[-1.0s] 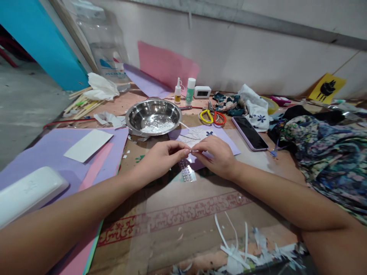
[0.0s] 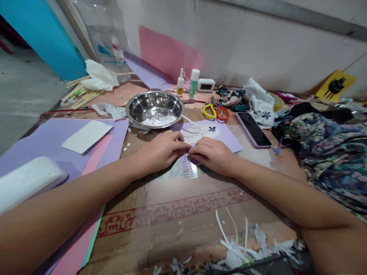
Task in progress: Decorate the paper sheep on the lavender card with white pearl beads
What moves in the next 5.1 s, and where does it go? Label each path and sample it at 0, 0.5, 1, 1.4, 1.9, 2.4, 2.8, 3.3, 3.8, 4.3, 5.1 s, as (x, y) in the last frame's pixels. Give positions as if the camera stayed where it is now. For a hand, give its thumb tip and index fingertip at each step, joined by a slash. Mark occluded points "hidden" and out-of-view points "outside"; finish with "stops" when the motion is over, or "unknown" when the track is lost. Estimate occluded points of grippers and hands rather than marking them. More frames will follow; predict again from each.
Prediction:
stainless steel bowl: (155, 109) (155, 109) (155, 109) (155, 109) (155, 109) (155, 109) (155, 109) (155, 109) (153, 108) (157, 110) (160, 117)
clear sheet of pearl beads: (189, 167) (187, 168) (187, 168) (187, 168) (187, 168) (186, 167) (187, 159) stops
left hand: (185, 150)/(191, 151) (185, 153)/(190, 153) (185, 153)/(192, 152) (185, 153)/(192, 151) (185, 153)/(191, 151) (184, 153)/(191, 152) (182, 150)/(188, 149) (172, 133)/(177, 136) (164, 126)/(164, 129) (165, 136)/(171, 132) (154, 131)/(160, 137)
right hand: (191, 154)/(189, 158) (188, 156)/(187, 159) (190, 157)/(189, 161) (190, 158)/(188, 162) (192, 161)/(192, 164) (191, 160)/(190, 163) (195, 150)/(193, 155) (200, 176)/(205, 179) (197, 169)/(205, 174) (184, 155)/(178, 139) (180, 168)/(175, 145)

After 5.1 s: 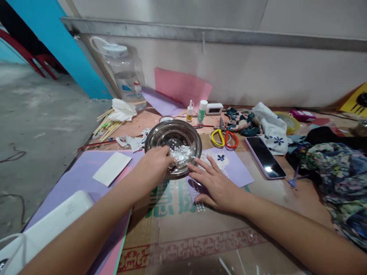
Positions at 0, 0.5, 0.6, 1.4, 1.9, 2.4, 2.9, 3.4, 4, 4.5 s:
left hand: (168, 163)/(173, 167) (170, 163)/(172, 168) (172, 164)/(173, 168) (184, 171)/(181, 169) (181, 161)/(179, 164) (198, 183)/(200, 188) (200, 187)/(199, 190) (194, 184)/(199, 179) stops
right hand: (192, 203)/(187, 178) (192, 201)/(187, 179) (193, 201)/(187, 180) (194, 197)/(187, 177) (196, 193)/(189, 177) (201, 188)/(199, 187) (204, 190)/(199, 191) (201, 187)/(200, 189) (200, 189)/(197, 190) (203, 190)/(199, 193)

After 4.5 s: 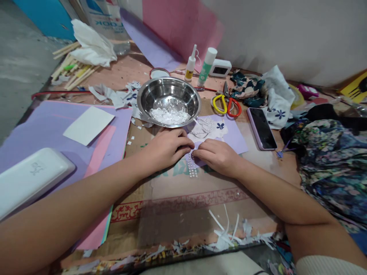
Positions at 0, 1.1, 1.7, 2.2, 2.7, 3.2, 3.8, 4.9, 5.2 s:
stainless steel bowl: (169, 102) (169, 102) (165, 108) (166, 108) (165, 106) (161, 108) (163, 109) (168, 118) (169, 118)
left hand: (189, 148)/(193, 148) (166, 113)/(169, 111) (162, 126)/(163, 130) (160, 125)/(163, 131) (155, 123)/(163, 130) (157, 123)/(161, 132) (166, 132)/(171, 127) (162, 137)/(165, 140) (168, 136)/(166, 140)
right hand: (198, 155)/(193, 158) (195, 156)/(192, 159) (195, 156)/(192, 159) (195, 156)/(192, 159) (195, 156)/(192, 159) (195, 156)/(192, 159) (198, 154)/(189, 153) (190, 169)/(185, 155) (190, 170)/(185, 155)

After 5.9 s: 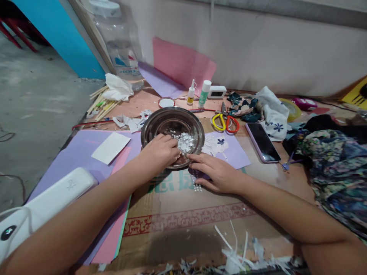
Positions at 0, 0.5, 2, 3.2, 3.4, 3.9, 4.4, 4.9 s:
stainless steel bowl: (173, 138) (174, 137) (170, 123) stops
left hand: (179, 156)/(174, 157) (176, 154)/(174, 157) (199, 159)/(200, 165) (194, 163)/(199, 160) stops
right hand: (195, 183)/(190, 170) (195, 183)/(189, 171) (202, 168)/(197, 166) (198, 166)/(196, 168) (197, 167)/(195, 168) (199, 168)/(195, 169) (199, 169)/(196, 170) (200, 171)/(198, 172)

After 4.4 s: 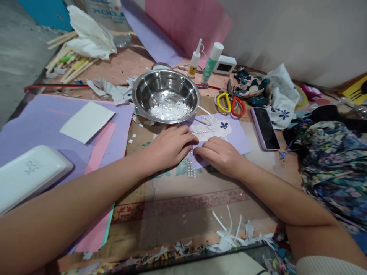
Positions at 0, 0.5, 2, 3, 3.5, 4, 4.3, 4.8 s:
left hand: (192, 147)/(196, 144) (192, 147)/(196, 144) (163, 122)/(161, 127) (174, 121)/(172, 126) (172, 121)/(170, 126) (195, 142)/(195, 148) (200, 145)/(202, 151) (198, 148)/(200, 152)
right hand: (199, 154)/(194, 155) (200, 156)/(197, 157) (199, 155)/(196, 157) (199, 154)/(195, 156) (199, 154)/(196, 155) (203, 150)/(200, 148) (203, 149)/(197, 148) (205, 151)/(198, 151)

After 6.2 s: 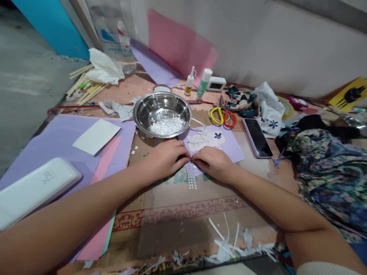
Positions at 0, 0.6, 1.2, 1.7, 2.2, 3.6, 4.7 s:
left hand: (188, 159)/(188, 159) (188, 159)/(188, 159) (187, 159)/(188, 159) (187, 159)/(187, 159) (169, 131)/(171, 131) (162, 139)/(161, 142) (185, 143)/(187, 147)

